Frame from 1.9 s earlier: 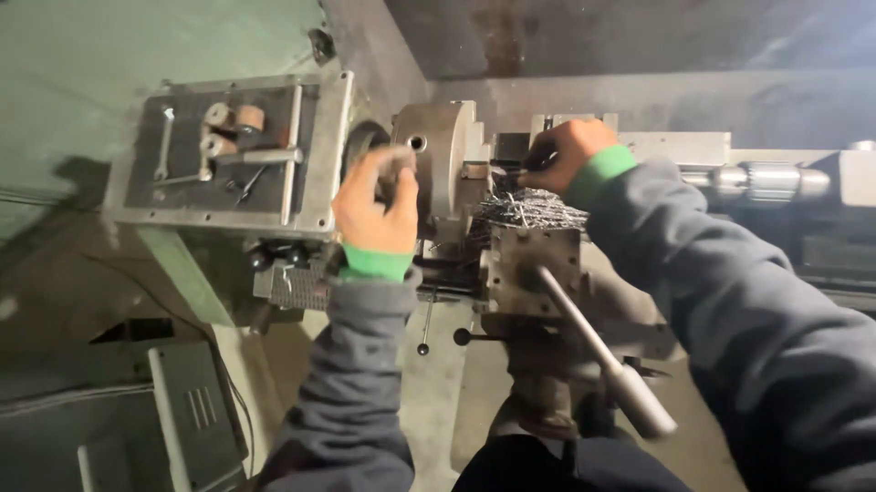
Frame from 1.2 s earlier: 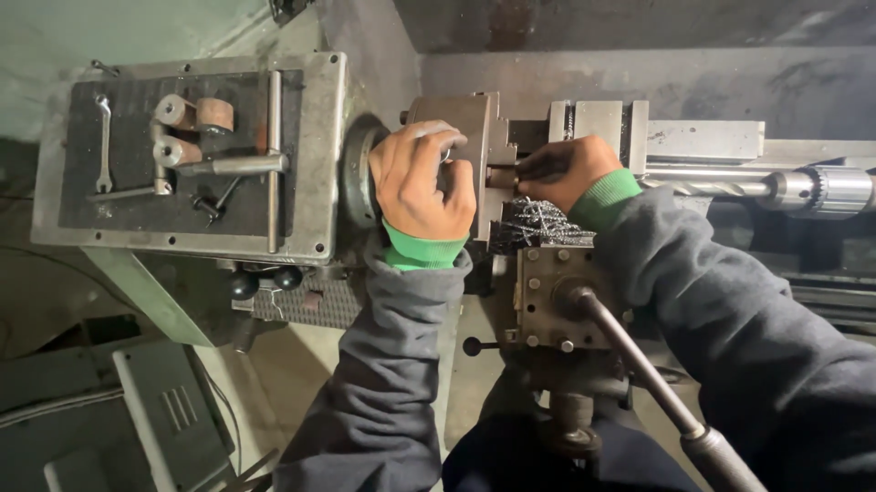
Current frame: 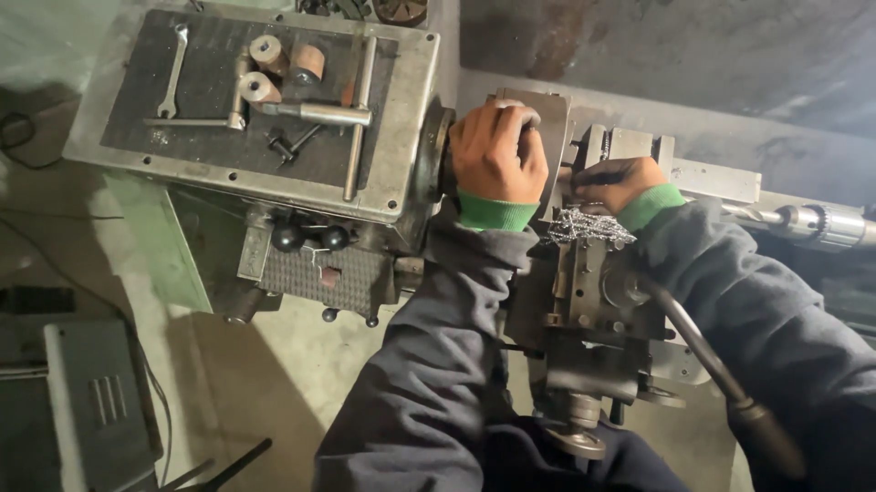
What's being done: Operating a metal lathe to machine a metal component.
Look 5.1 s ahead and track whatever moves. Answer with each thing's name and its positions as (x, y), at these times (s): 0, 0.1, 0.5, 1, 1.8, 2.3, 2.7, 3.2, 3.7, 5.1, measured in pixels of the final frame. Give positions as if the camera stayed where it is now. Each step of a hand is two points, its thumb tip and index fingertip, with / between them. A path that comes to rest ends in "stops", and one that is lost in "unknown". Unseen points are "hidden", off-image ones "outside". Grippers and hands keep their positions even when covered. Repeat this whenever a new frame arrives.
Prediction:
small metal pin: (580, 178) (578, 178) (576, 170) (572, 173) (570, 172) (570, 168) hidden hidden hidden (534, 186)
orange hacksaw blade: (349, 82) (349, 82) (349, 82) (349, 82) (349, 82) (349, 82) (349, 82) hidden hidden outside
left hand: (528, 127)/(529, 119) (529, 127)/(530, 123) (527, 127)/(529, 124) (524, 126)/(527, 122) (529, 126)/(531, 120) (532, 121)/(532, 118) (548, 118)/(544, 111) (313, 143)/(304, 138) (331, 54)/(324, 24) outside
right hand: (583, 193)/(578, 180) (580, 194)/(574, 182) (574, 180)/(580, 171) (578, 173)/(572, 169) (565, 172)/(557, 181) (574, 175)/(571, 170) (580, 172)/(583, 159) (566, 182)/(567, 163) (556, 193)/(571, 172) (759, 164)/(769, 131)

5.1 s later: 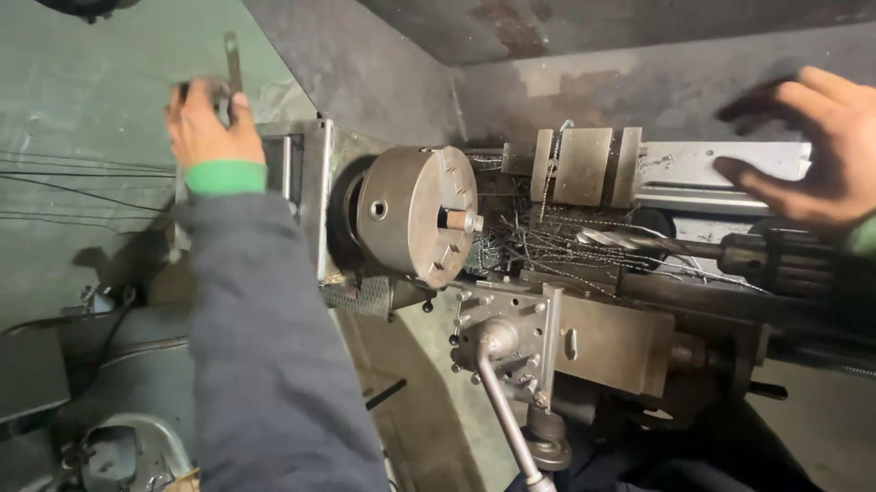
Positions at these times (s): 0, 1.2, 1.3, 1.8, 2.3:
orange hacksaw blade: (234, 68) (514, 207) (512, 207) (510, 199) (522, 164)
round lathe chuck: (418, 216) (428, 187) (428, 186) (429, 185) (414, 185)
left hand: (237, 105)/(225, 96) (437, 197)/(439, 174) (437, 198)/(440, 174) (437, 197)/(442, 174) (483, 214)/(479, 184)
right hand: (723, 160)/(730, 110) (541, 211)/(530, 201) (536, 210)/(519, 199) (532, 202)/(516, 198) (548, 166)/(533, 159)

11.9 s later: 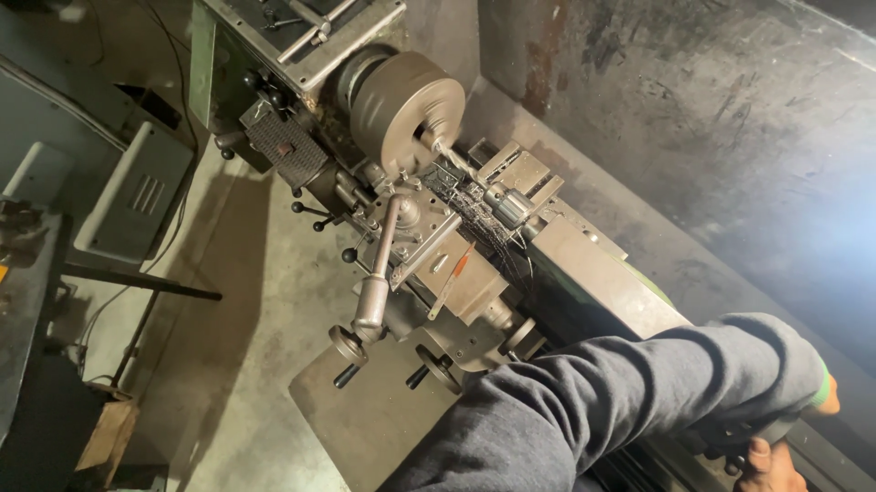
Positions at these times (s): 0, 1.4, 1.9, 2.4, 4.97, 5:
tailstock handwheel: hidden (747, 427) (749, 420) (759, 414) hidden hidden

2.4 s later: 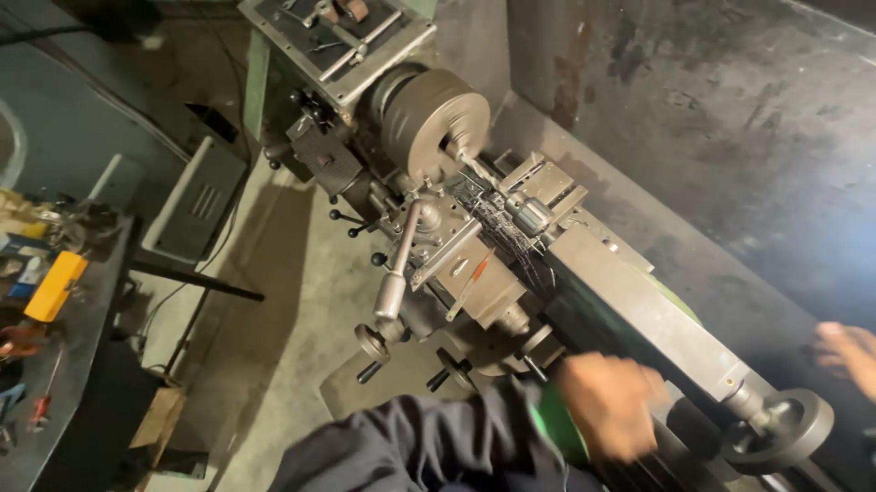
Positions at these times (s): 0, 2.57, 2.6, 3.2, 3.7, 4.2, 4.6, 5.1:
small metal pin: hidden hidden hidden (345, 54) (343, 66) (430, 139) (468, 147) (471, 148)
left hand: (644, 416)/(659, 400) (394, 273)/(390, 259) (395, 273)/(391, 262) (387, 263)/(377, 249) (372, 258)/(366, 256) (356, 268)/(351, 254) (364, 307)/(365, 299) (360, 321)/(363, 316)

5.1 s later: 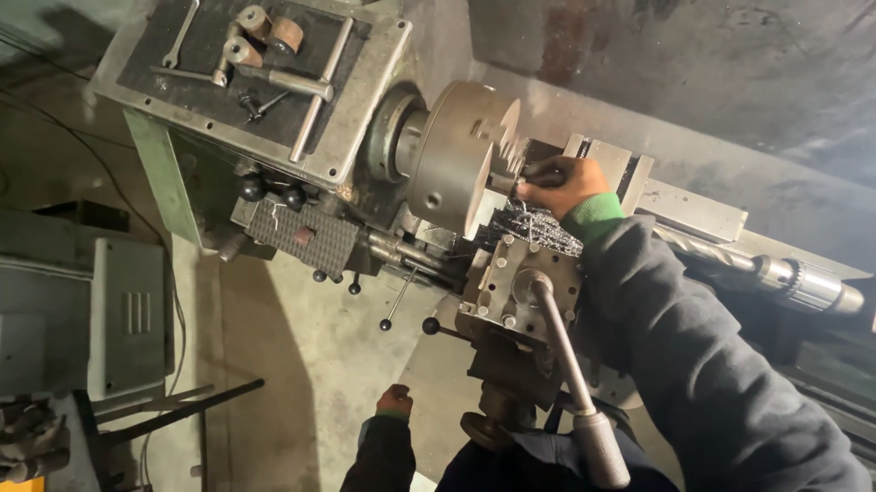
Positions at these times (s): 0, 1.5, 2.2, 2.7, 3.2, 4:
small metal pin: (523, 183) (533, 199) (548, 194) (523, 197) (526, 193) (531, 186)
left hand: (411, 394)/(408, 385) (416, 421)/(420, 414) (412, 410)/(410, 397) (407, 423)/(411, 415) (401, 395)/(398, 387) (365, 323)/(368, 308)
right hand: (520, 193)/(529, 179) (532, 201)/(538, 190) (551, 188)/(544, 189) (540, 197)/(533, 192) (593, 318)/(612, 297) (555, 203)/(545, 185)

